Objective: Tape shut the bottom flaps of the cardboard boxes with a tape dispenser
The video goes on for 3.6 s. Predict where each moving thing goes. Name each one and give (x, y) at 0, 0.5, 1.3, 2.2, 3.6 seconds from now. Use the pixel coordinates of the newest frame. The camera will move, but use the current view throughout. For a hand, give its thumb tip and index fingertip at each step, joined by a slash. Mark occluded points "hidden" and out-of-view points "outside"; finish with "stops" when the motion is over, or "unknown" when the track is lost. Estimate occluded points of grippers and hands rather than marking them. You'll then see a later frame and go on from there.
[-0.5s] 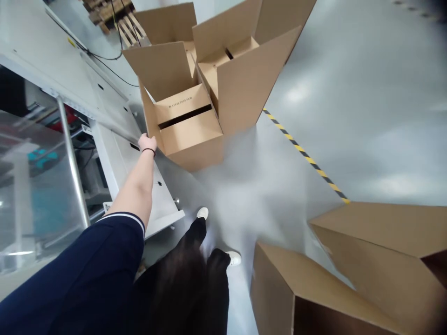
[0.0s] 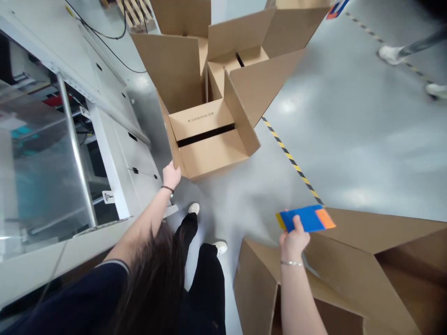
blue and orange tape dispenser: (305, 220) (266, 235) (249, 227) (233, 219) (232, 216)
brown cardboard box: (199, 126) (231, 231) (231, 217) (239, 212) hidden
left hand: (177, 167)/(178, 161) (200, 268)/(201, 240) (217, 253)/(229, 239) (235, 207)/(232, 207) unknown
right hand: (295, 215)/(298, 217) (262, 235)/(263, 230) (239, 237)/(240, 232) (226, 233)/(227, 230) (226, 223)/(226, 224)

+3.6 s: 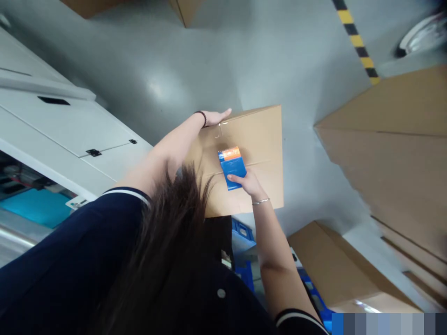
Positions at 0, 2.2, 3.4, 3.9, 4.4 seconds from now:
blue and orange tape dispenser: (232, 167) (247, 218) hidden (260, 203) (262, 204)
brown cardboard box: hidden (241, 133) (275, 152) (258, 140) (260, 132)
right hand: (227, 177)/(228, 173) (241, 220)/(242, 223) unknown

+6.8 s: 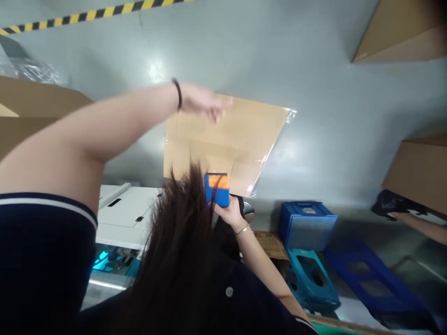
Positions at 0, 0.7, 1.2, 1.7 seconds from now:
blue and orange tape dispenser: (217, 189) (223, 176) (220, 159) (217, 143)
brown cardboard box: (223, 144) (223, 144) (229, 139) (223, 132)
left hand: (227, 104)/(221, 116) (226, 77)/(224, 77) (227, 97)/(230, 78) (225, 81)/(219, 80)
right hand: (210, 204)/(218, 208) (215, 182)/(216, 181) unknown

